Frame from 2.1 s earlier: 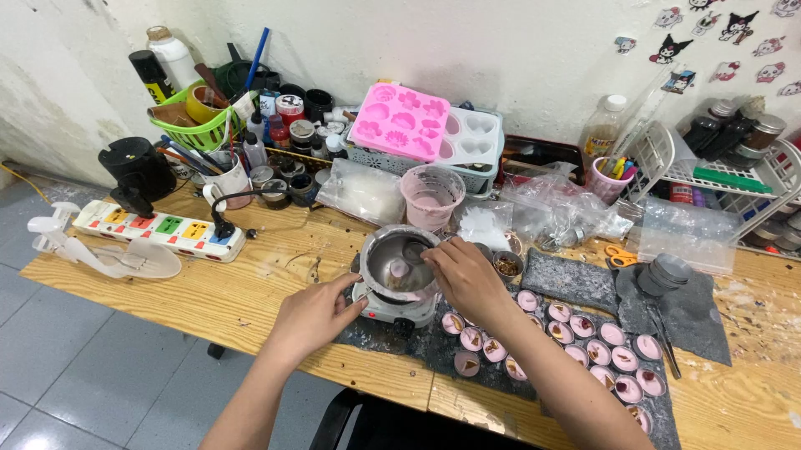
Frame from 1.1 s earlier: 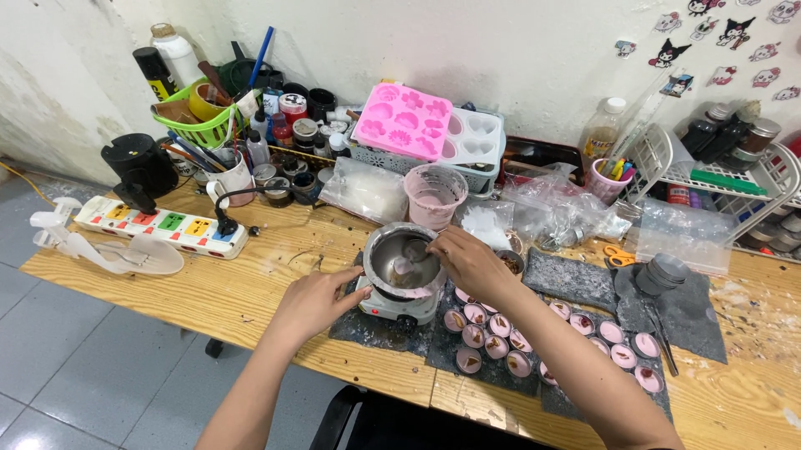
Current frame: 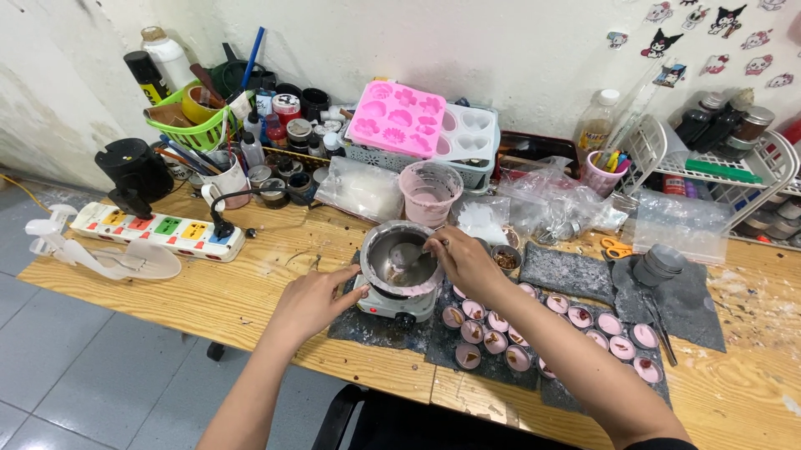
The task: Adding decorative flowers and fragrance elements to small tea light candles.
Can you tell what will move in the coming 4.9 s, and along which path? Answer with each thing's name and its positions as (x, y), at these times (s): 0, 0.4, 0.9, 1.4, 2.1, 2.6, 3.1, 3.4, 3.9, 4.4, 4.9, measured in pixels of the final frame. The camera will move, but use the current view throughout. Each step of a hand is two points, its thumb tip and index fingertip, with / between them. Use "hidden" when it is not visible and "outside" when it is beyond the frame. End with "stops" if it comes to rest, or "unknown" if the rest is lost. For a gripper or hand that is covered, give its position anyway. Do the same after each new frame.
metal spoon: (408, 254) (421, 253) (407, 265) (424, 256) (423, 258) (404, 267) (424, 262) (411, 261) (403, 270) (418, 261) (411, 264)
left hand: (366, 293)/(358, 272) (368, 297)/(361, 274) (370, 295)/(360, 273) (371, 297)/(357, 274) (371, 297)/(357, 273) (372, 298)/(359, 275) (372, 299)/(359, 276) (379, 301)/(362, 277) (382, 302)/(363, 278) (375, 300)/(357, 278) (376, 297)/(360, 276)
right hand: (433, 244)/(431, 246) (435, 247)/(437, 244) (429, 245)/(425, 248) (440, 234)/(439, 239) (438, 239)/(440, 232) (417, 244)/(421, 252) (442, 255)/(443, 251) (419, 242)/(427, 246) (417, 255)/(420, 264) (432, 249)/(436, 251) (423, 248)/(428, 248)

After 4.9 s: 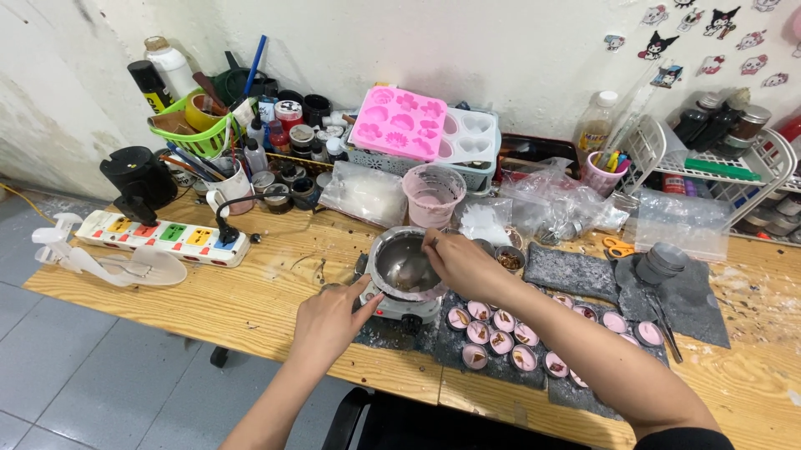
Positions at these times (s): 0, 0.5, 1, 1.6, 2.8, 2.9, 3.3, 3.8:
left hand: (381, 299)/(364, 278) (379, 301)/(364, 279) (368, 291)/(363, 267) (361, 275)/(367, 251) (469, 359)/(467, 350) (467, 360)/(463, 346) (467, 362)/(454, 331) (468, 359)/(456, 339)
right hand: (426, 249)/(432, 249) (434, 249)/(438, 246) (431, 255)/(432, 248) (427, 276)/(412, 261) (486, 380)/(487, 358) (484, 375)/(484, 365) (479, 344)/(478, 331) (466, 336)/(465, 310)

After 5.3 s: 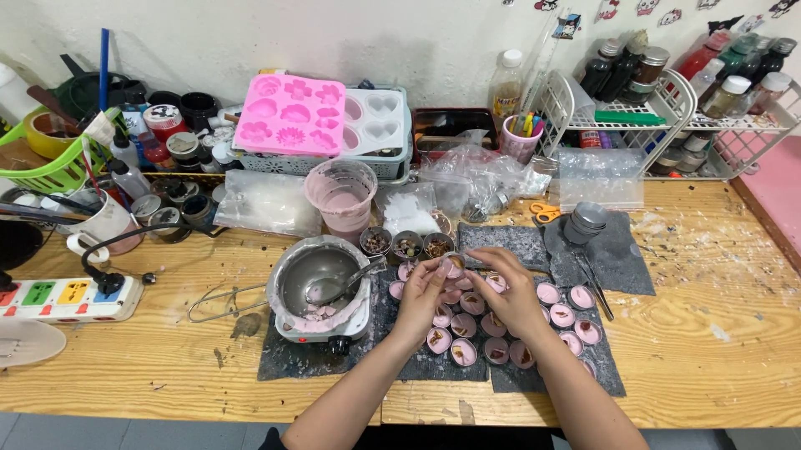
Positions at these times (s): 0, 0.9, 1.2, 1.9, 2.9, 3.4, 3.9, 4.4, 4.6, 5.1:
pink tea light with dried petals: (451, 266) (453, 274) (452, 275) (432, 277) (398, 355) (393, 355) (392, 350) (394, 352) stops
left hand: (440, 268)/(448, 262) (450, 274)/(451, 274) (453, 276)/(452, 274) (446, 285)/(426, 257) (415, 367)/(398, 339) (398, 368)/(383, 346) (399, 365)/(381, 340) (408, 362)/(380, 326) (408, 362)/(385, 333) (406, 366)/(389, 340)
right hand: (469, 278)/(469, 252) (468, 280)/(466, 269) (464, 280)/(465, 268) (457, 257)/(456, 251) (410, 327)/(405, 296) (409, 330)/(400, 298) (401, 334)/(392, 309) (409, 311)/(397, 283) (404, 307)/(401, 290) (399, 280)/(394, 270)

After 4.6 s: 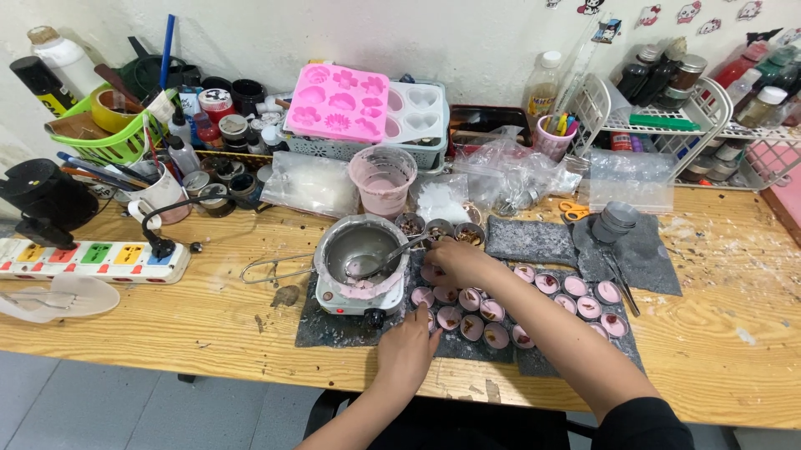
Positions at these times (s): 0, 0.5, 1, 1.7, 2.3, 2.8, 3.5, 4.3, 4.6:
metal spoon: (380, 262) (380, 262) (380, 262) (380, 262) (380, 262) (380, 262) (365, 256) (343, 247) (415, 237)
pink tea light candle: (422, 296) (422, 296) (422, 296) (422, 296) (420, 300) (423, 302) (425, 295) (369, 261) (368, 260)
left hand: (439, 333)/(419, 305) (437, 336)/(422, 311) (430, 344)/(414, 311) (429, 343)/(406, 316) (428, 342)/(407, 320) (419, 329)/(405, 310) (403, 234)/(395, 222) (339, 211)/(329, 204) (374, 227)/(370, 218)
right hand: (436, 283)/(433, 267) (434, 256)/(429, 247) (443, 262)/(442, 255) (441, 264)/(439, 255) (432, 314)/(411, 289) (429, 309)/(423, 287) (429, 310)/(417, 295) (370, 261)/(366, 231) (376, 229)/(368, 211)

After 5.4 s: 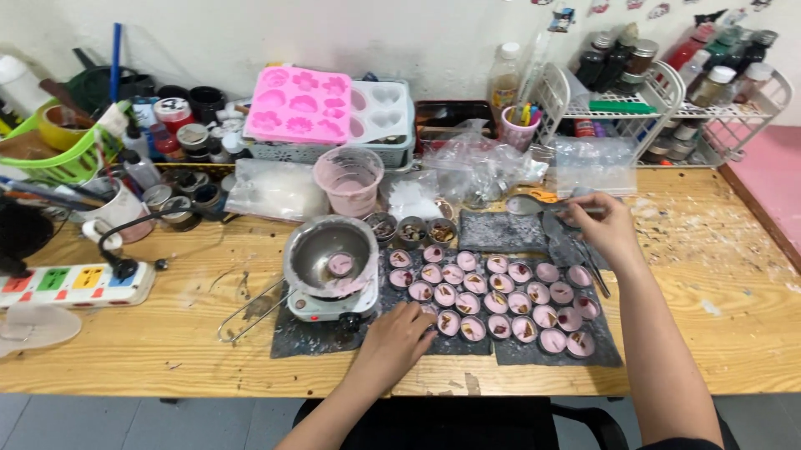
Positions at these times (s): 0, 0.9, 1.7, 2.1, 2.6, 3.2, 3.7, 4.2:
metal spoon: (541, 205) (569, 241) stops
pink tea light with dried petals: (427, 314) (400, 327) (397, 326) (400, 328) (405, 311) (461, 236) stops
left hand: (434, 337)/(430, 322) (403, 341)/(396, 315) (405, 339)/(387, 323) (407, 340)/(389, 326) (413, 326)/(395, 300) (472, 249)/(457, 221) (468, 254)/(454, 228) (467, 251)/(459, 223)
right hand: (573, 207)/(570, 205) (478, 287)/(477, 276) (406, 330)/(409, 320) (406, 330)/(409, 321) (410, 316)/(412, 307) (485, 231)/(477, 224) (489, 237)/(486, 233) (481, 244)/(478, 235)

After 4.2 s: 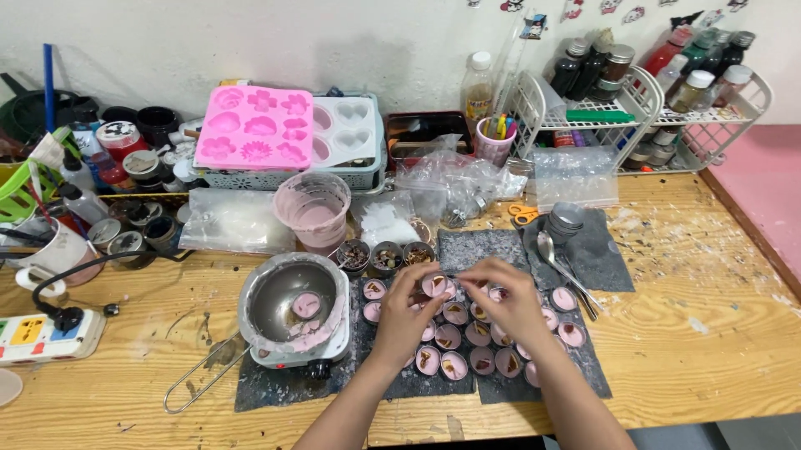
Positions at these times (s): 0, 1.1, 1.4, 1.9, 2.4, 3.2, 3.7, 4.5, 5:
pink tea light with dried petals: (436, 285) (437, 296) (438, 296) (436, 295) (433, 295) (399, 330) (400, 322) (390, 304) (404, 294)
left hand: (448, 299)/(438, 267) (447, 305)/(440, 282) (445, 303)/(439, 281) (445, 303)/(437, 281) (441, 302)/(433, 280) (413, 341)/(392, 309) (404, 368)/(375, 330) (401, 388)/(384, 366) (401, 377)/(381, 361)
right hand: (464, 287)/(460, 278) (449, 292)/(445, 280) (448, 293)/(443, 281) (447, 291)/(441, 280) (445, 298)/(439, 286) (419, 294)/(415, 291) (394, 343)/(392, 311) (389, 321)/(388, 300) (383, 310)/(387, 307)

